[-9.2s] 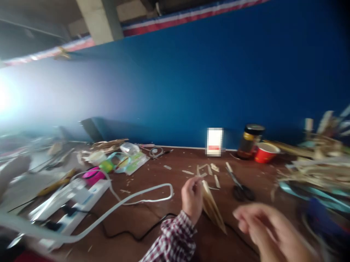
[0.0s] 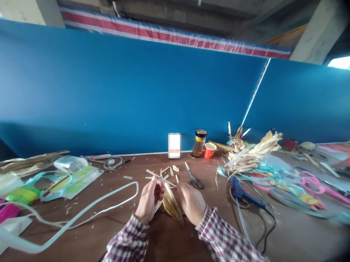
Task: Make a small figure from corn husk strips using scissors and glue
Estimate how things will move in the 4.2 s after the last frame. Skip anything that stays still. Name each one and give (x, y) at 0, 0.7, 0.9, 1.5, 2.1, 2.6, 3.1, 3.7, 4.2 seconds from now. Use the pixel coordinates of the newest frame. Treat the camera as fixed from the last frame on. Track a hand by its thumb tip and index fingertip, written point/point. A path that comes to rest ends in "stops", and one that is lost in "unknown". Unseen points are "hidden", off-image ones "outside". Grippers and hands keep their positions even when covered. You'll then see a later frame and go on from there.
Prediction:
thin wooden stick: (166, 181) (164, 183) (166, 183) (171, 181) (168, 185) (166, 185) (166, 191) (169, 182) (166, 190)
left hand: (158, 178)/(163, 186) (166, 186)/(167, 191) (166, 185)/(169, 191) (170, 187)/(173, 192) (166, 182)/(167, 192) (166, 184)/(169, 191) (170, 194)/(174, 206) (174, 188)/(176, 185) (168, 185)/(171, 186)
right hand: (181, 190)/(177, 191) (178, 192)/(177, 193) (179, 192)/(178, 194) (181, 188)/(178, 196) (179, 192)/(179, 194) (178, 193)/(176, 199) (181, 200)/(179, 215) (179, 191)/(176, 204) (189, 183)/(185, 187)

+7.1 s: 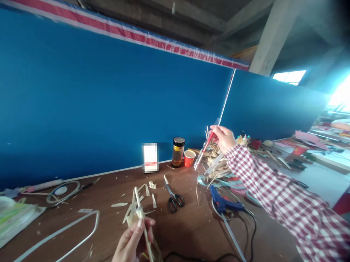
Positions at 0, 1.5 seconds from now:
folded corn husk bundle: (149, 239) (138, 228)
thin wooden stick: (143, 222) (170, 199)
red pen-like tool: (205, 148) (166, 204)
left hand: (145, 221)/(153, 224) (160, 229)/(164, 238)
right hand: (213, 127)/(210, 127) (183, 169)/(183, 169)

